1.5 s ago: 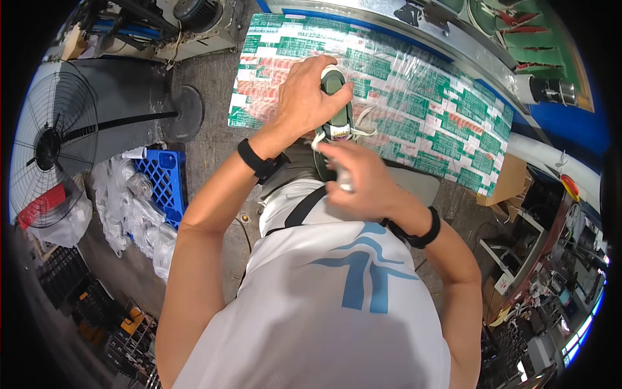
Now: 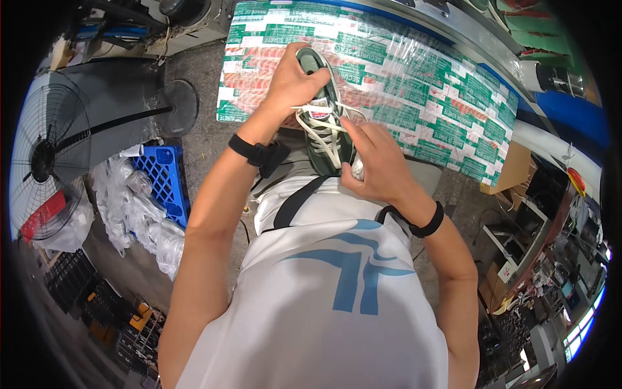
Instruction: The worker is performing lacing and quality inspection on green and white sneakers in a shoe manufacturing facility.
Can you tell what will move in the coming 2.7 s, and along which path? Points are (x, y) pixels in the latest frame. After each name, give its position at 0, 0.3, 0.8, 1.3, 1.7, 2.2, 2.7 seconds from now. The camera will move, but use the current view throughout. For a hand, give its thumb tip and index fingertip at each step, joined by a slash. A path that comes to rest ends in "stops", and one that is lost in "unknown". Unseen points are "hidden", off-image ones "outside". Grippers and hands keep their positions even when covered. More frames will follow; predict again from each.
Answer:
green and white sneaker: (324, 115) (322, 114) (318, 111) (320, 110) (319, 102) (282, 70) outside
small white applicator bottle: (358, 167) (398, 205) (344, 174) (339, 178) (340, 189) (415, 121) (411, 124)
left hand: (327, 71)/(309, 48) (325, 73)/(307, 49) (325, 71)/(304, 49) (326, 73)/(305, 51) (339, 94)/(297, 51) (275, 66)/(261, 35) unknown
right hand: (350, 170)/(347, 123) (382, 206)/(380, 159) (335, 171)/(323, 126) (331, 176)/(323, 133) (332, 190)/(317, 147) (410, 116)/(428, 89) (405, 118)/(423, 91)

